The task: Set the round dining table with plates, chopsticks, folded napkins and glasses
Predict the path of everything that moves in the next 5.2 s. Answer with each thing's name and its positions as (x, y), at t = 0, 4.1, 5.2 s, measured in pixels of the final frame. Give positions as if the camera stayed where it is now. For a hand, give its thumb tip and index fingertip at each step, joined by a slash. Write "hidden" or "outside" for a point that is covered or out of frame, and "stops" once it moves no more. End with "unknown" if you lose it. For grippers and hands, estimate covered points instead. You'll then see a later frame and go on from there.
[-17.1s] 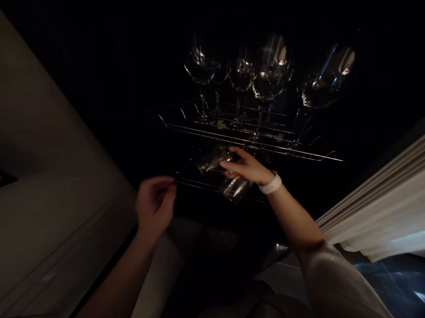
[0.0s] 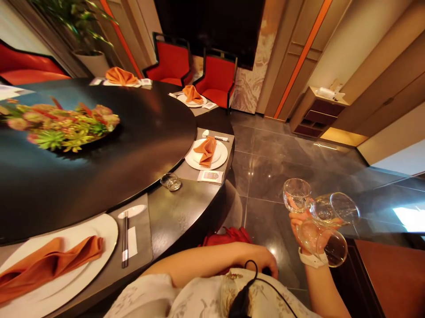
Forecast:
clear glass tumbler: (335, 210) (259, 99) (195, 125)
clear glass tumbler: (297, 196) (245, 92) (222, 67)
clear glass tumbler: (321, 243) (259, 90) (231, 71)
left hand: (270, 296)/(271, 291) (248, 96)/(241, 92) (206, 97)/(201, 101)
right hand: (342, 220)/(312, 201) (255, 81)/(249, 89) (224, 66)/(221, 71)

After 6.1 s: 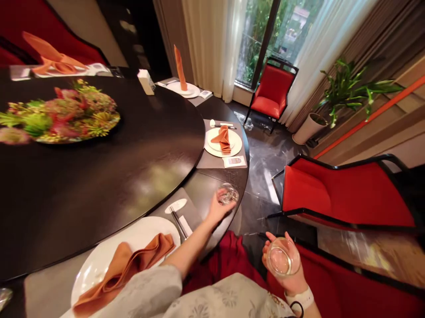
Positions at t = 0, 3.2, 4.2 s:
left hand: (234, 205)/(224, 193) (201, 53)/(202, 55) (146, 15)/(147, 19)
right hand: (281, 235)/(267, 234) (220, 71)/(222, 72) (164, 31)/(168, 35)

